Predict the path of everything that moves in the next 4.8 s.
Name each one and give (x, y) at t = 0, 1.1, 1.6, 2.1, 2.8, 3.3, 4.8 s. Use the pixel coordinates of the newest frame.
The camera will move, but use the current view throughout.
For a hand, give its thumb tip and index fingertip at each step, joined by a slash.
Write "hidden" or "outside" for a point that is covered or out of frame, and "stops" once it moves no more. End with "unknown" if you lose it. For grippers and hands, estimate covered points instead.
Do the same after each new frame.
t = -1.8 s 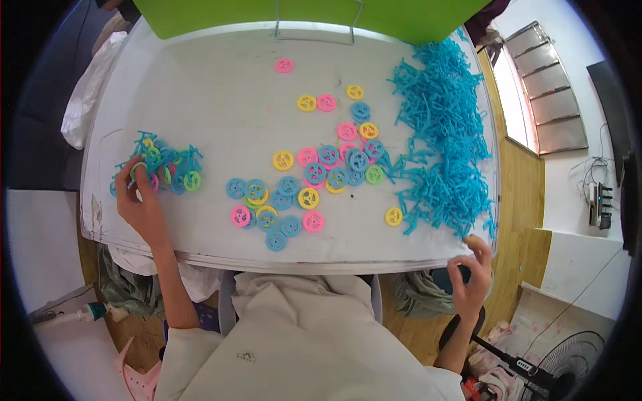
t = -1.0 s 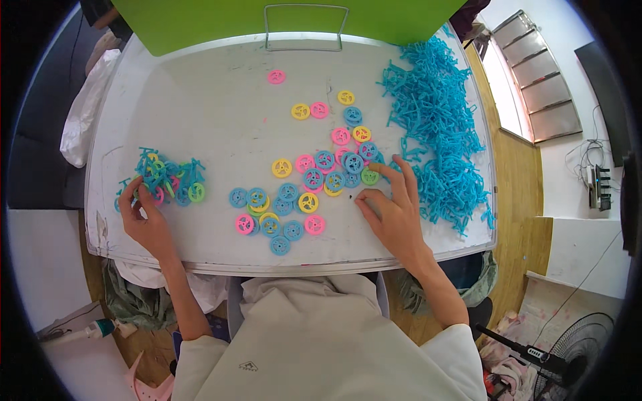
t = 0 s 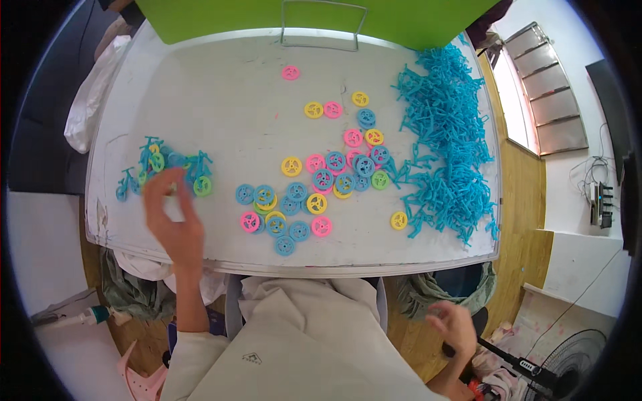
teal toy bicycle frame: hidden (420, 154) (349, 144) (346, 145) (338, 152) (351, 142) (353, 142)
blue toy wheel: hidden (336, 154) (318, 124) (323, 134) (315, 139) (333, 137) (338, 127)
left hand: (186, 188)/(176, 170) (341, 170)/(338, 152) (322, 117)/(325, 122) (326, 131)/(327, 126) (317, 137)/(318, 132) (323, 133)/(332, 124) (329, 129)/(335, 118)
right hand: (431, 323)/(434, 312) (410, 151)/(413, 148) (356, 152)/(361, 143) (346, 154)/(347, 136) (341, 155)/(340, 147) (346, 150)/(346, 139) (345, 141)/(349, 143)

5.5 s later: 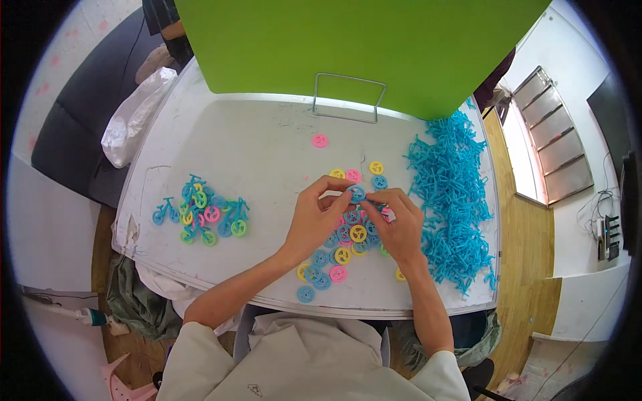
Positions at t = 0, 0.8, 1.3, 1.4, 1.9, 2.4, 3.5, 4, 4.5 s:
teal toy bicycle frame: (369, 204) (367, 202) (369, 204) (370, 204) (365, 204) (367, 206) (392, 191) (375, 209) (370, 219)
blue toy wheel: (356, 194) (353, 193) (357, 197) (357, 197) (355, 198) (355, 198) (374, 197) hidden hidden
left hand: (351, 194)/(352, 187) (346, 193)/(351, 183) (349, 196)/(357, 182) (350, 197)/(357, 183) (347, 198)/(353, 187) (347, 198)/(354, 190) (350, 214)/(357, 198) (359, 211)/(362, 198) (352, 214)/(362, 206)
right hand: (365, 205)/(372, 197) (365, 202)/(370, 195) (367, 206)/(372, 198) (366, 207)/(372, 200) (363, 206)/(368, 202) (364, 207)/(371, 202) (386, 198)/(387, 187) (372, 207)/(376, 193) (361, 217)/(380, 199)

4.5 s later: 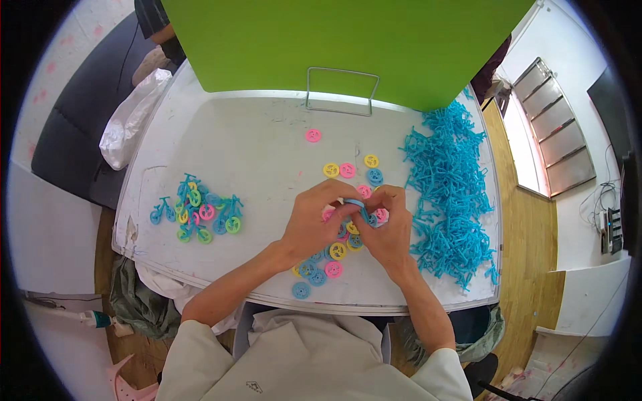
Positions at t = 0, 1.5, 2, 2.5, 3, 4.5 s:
teal toy bicycle frame: (365, 214) (368, 192) (365, 199) (359, 202) (359, 202) (219, 178)
blue toy wheel: (353, 205) (341, 191) (342, 196) (337, 199) (344, 197) (214, 175)
left hand: (347, 208)/(356, 200) (347, 194)/(348, 187) (346, 200)/(344, 195) (336, 206)/(340, 198) (341, 195)/(349, 186) (208, 183)/(211, 173)
right hand: (356, 211)/(375, 193) (365, 200)/(366, 187) (358, 204)/(362, 191) (350, 208)/(354, 198) (361, 207)/(363, 196) (420, 224)/(419, 205)

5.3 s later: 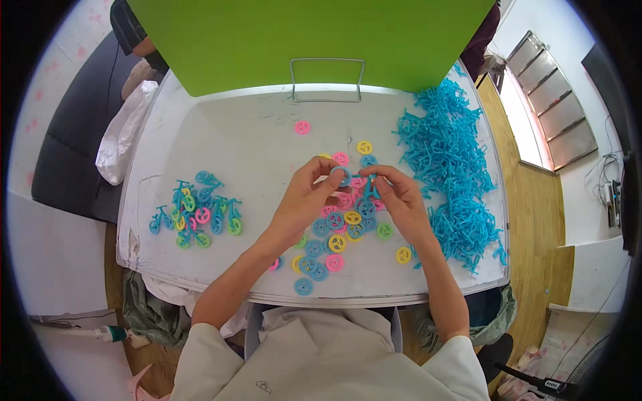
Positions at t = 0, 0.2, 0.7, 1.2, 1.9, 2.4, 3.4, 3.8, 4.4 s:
teal toy bicycle frame: (368, 184) (356, 191) (362, 185) (365, 187) (359, 189) (362, 190) (356, 185) (370, 190) (359, 194)
left hand: (344, 174)/(345, 174) (338, 173)/(342, 173) (343, 183)/(343, 178) (342, 188)/(343, 183) (340, 184)/(344, 176) (339, 179)/(346, 169) (329, 174)/(334, 168) (344, 195)/(343, 183) (338, 184)/(335, 182)
right hand: (376, 182)/(365, 177) (371, 194)/(357, 190) (354, 194)/(354, 179) (356, 194)/(358, 179) (357, 194)/(360, 179) (359, 187)/(360, 183) (359, 190)/(362, 177) (364, 197)/(361, 181) (364, 200)/(366, 187)

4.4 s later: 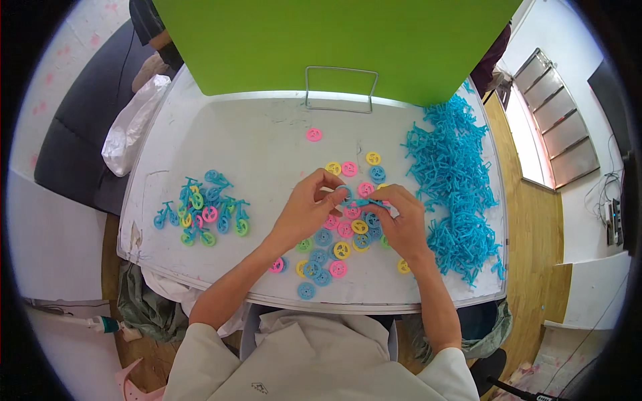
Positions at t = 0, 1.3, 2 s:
teal toy bicycle frame: (365, 203) (376, 194) (377, 194)
blue toy wheel: (342, 194) (357, 194) (355, 194)
left hand: (345, 191)/(342, 190) (344, 196)/(355, 185) (343, 195)/(350, 187)
right hand: (369, 209)/(372, 196) (371, 195)/(370, 194) (369, 194)/(371, 196)

